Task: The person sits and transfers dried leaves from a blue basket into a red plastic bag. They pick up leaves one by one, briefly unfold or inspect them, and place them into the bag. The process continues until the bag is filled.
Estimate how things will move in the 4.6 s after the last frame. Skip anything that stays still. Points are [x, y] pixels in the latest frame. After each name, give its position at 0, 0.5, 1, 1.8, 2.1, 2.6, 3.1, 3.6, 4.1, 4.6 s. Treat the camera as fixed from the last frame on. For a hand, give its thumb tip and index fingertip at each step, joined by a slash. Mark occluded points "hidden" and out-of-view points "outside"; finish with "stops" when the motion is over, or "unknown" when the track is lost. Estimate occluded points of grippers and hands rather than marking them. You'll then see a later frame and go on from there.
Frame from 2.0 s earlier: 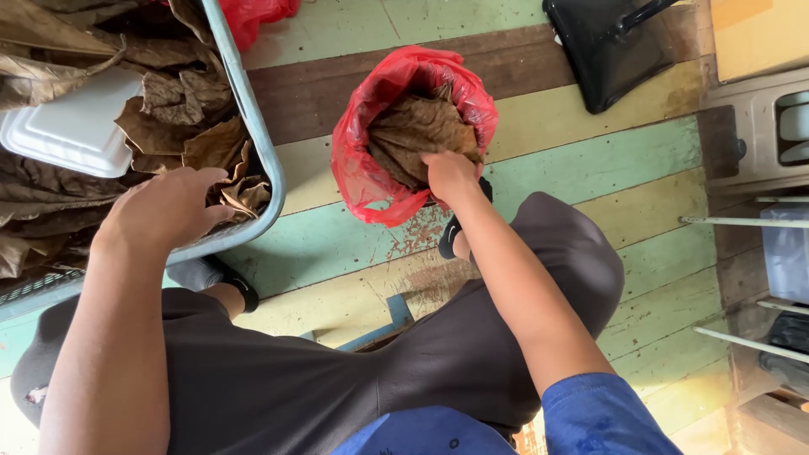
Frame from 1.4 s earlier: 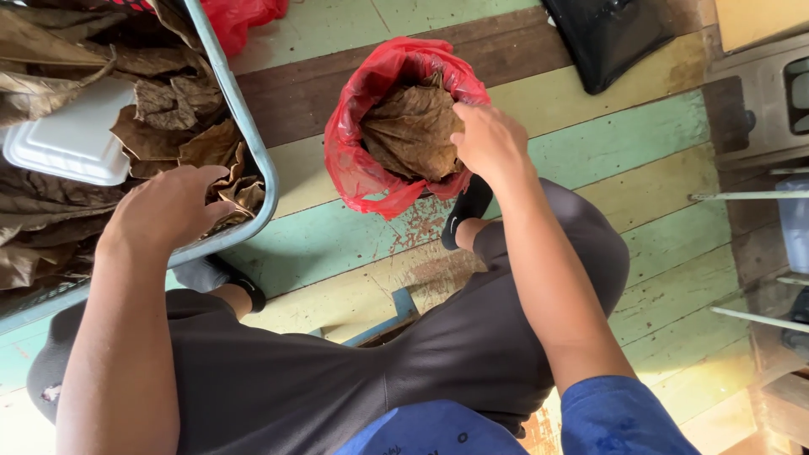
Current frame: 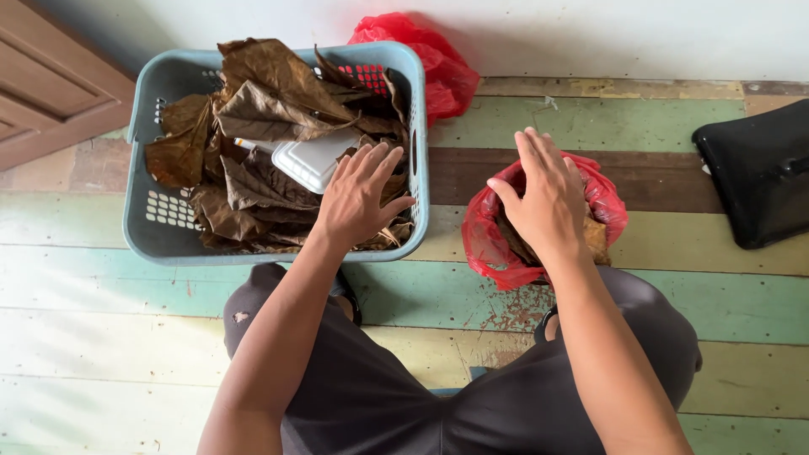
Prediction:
left hand: [412, 200]/[399, 149] [393, 199]/[371, 145] [374, 188]/[347, 140] [356, 185]/[326, 142] [347, 184]/[316, 142] [320, 179]/[288, 139] [305, 187]/[289, 168] [323, 217]/[294, 218] [332, 246]/[312, 230] [293, 226]/[297, 226]
right hand: [489, 178]/[519, 136] [458, 180]/[482, 133] [457, 182]/[477, 135] [448, 184]/[470, 137] [441, 188]/[461, 137] [420, 191]/[435, 137] [404, 197]/[416, 143] [398, 208]/[407, 153] [397, 211]/[407, 155] [403, 208]/[412, 152]

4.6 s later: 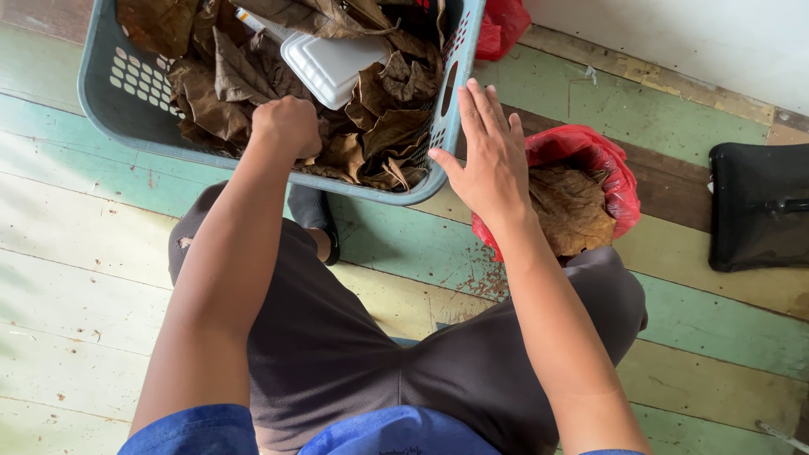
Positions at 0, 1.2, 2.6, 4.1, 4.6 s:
wrinkled gray-brown dried leaf: [286, 83] [285, 5] [506, 59] [591, 41] [646, 50]
left hand: [296, 138]/[300, 140] [217, 19]/[220, 21] [412, 46]/[414, 56] [485, 82]/[478, 87] [468, 54]/[476, 54]
right hand: [432, 150]/[461, 87] [456, 150]/[499, 86] [512, 136]/[523, 106] [568, 129]/[571, 119] [600, 142]/[607, 131]

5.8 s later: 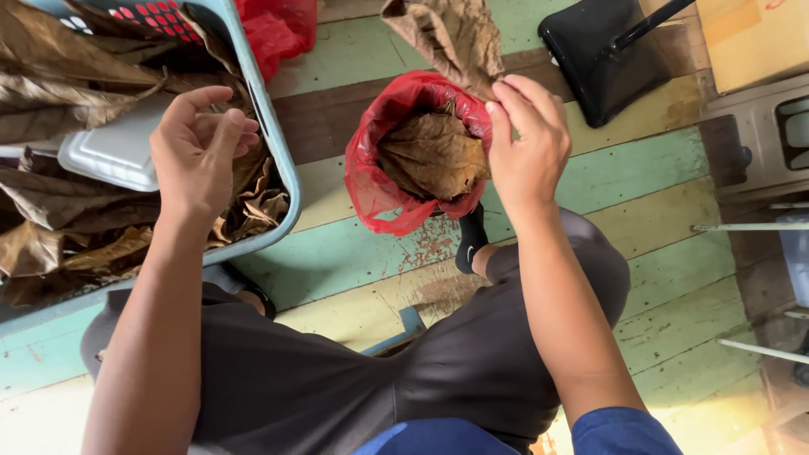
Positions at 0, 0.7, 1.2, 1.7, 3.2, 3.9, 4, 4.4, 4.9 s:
wrinkled gray-brown dried leaf: [453, 35] [442, 73] [435, 89] [420, 102] [368, 130] [347, 126] [339, 127] [355, 131] [351, 134]
left hand: [236, 110]/[231, 95] [261, 187]/[255, 144] [278, 221]/[280, 162] [279, 236]/[292, 181] stops
right hand: [494, 99]/[495, 85] [512, 116]/[512, 102] [508, 123]/[506, 112] [494, 135]/[493, 123] [442, 152]/[440, 148] [435, 160]/[413, 139] [433, 167]/[410, 145] [424, 178]/[401, 152] [435, 173]/[435, 139]

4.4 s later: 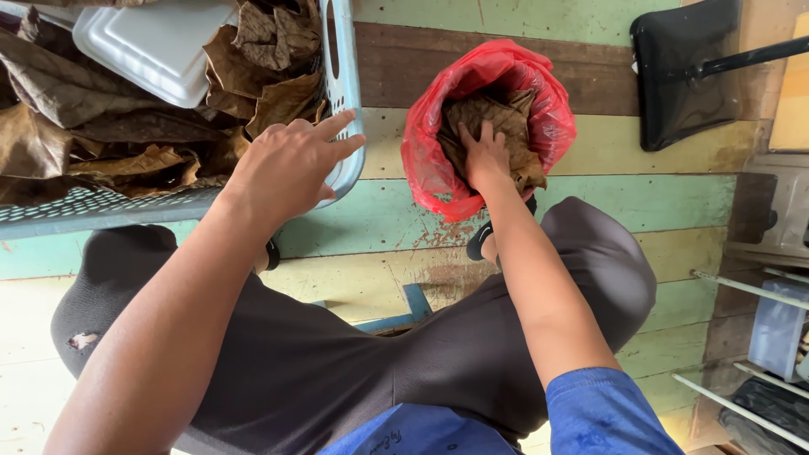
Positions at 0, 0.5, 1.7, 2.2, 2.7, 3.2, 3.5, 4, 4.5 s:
wrinkled gray-brown dried leaf: [487, 123] [498, 131] [539, 155] stops
orange-brown dried leaf: hidden hidden hidden hidden hidden hidden hidden [227, 146] [172, 86]
left hand: [324, 200]/[356, 145] [330, 197]/[359, 144] [332, 193]/[357, 137] [315, 176]/[323, 126] [277, 160]/[274, 102] [222, 161]/[253, 130] [217, 169]/[278, 156] [240, 152]/[209, 150] [99, 91]/[81, 67]
right hand: [478, 161]/[461, 125] [498, 162]/[508, 125] [504, 182]/[505, 145] [509, 145]/[548, 84] [457, 129]/[494, 54] [415, 127]/[440, 44] [407, 133]/[429, 47] [410, 134]/[433, 47] [403, 132]/[423, 43]

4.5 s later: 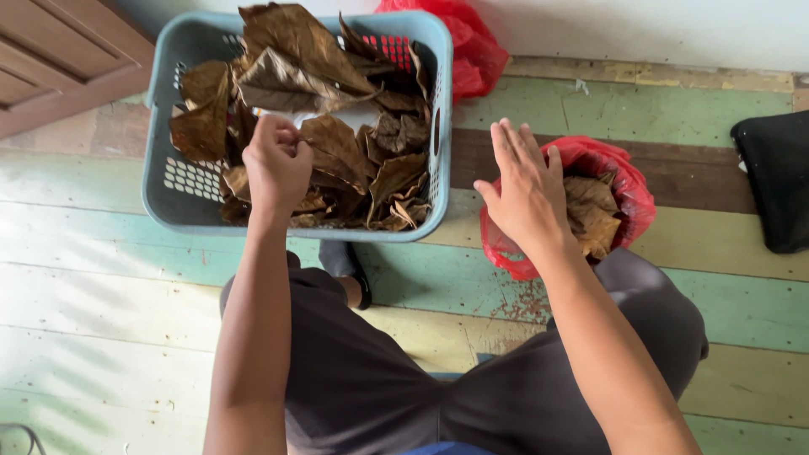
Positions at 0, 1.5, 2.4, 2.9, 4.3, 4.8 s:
orange-brown dried leaf: [335, 149] [448, 102] [565, 65] [599, 74] [691, 110] [719, 113]
left hand: [299, 149]/[296, 135] [366, 108]/[362, 105] [383, 106]/[379, 100] [395, 107]/[390, 97] [435, 109]/[430, 97] [453, 109]/[447, 97]
right hand: [476, 184]/[494, 125] [512, 151]/[508, 132] [618, 131]/[633, 113] [649, 141]/[665, 123] [732, 180]/[752, 168] [759, 190]/[781, 177]

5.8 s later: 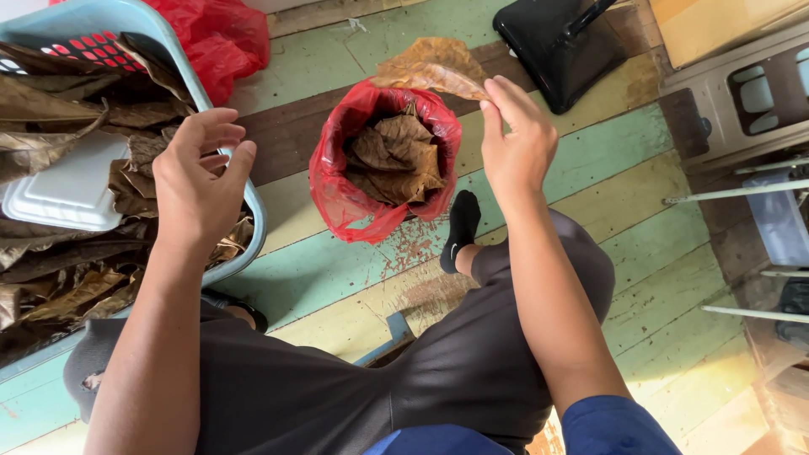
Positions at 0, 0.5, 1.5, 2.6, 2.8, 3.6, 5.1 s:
orange-brown dried leaf: [432, 68] [412, 92] [379, 131] [368, 147] [370, 147] [354, 165] [354, 165]
left hand: [245, 146]/[236, 118] [275, 170]/[264, 123] [262, 186]/[254, 143] [239, 207]/[233, 162] [238, 207]/[234, 163] [256, 210]/[240, 209] [58, 306]/[67, 303]
right hand: [489, 102]/[487, 83] [469, 113]/[465, 98] [422, 141]/[416, 131] [407, 159]/[398, 139] [403, 155]/[401, 138] [389, 115]/[395, 112] [244, 188]/[223, 148]

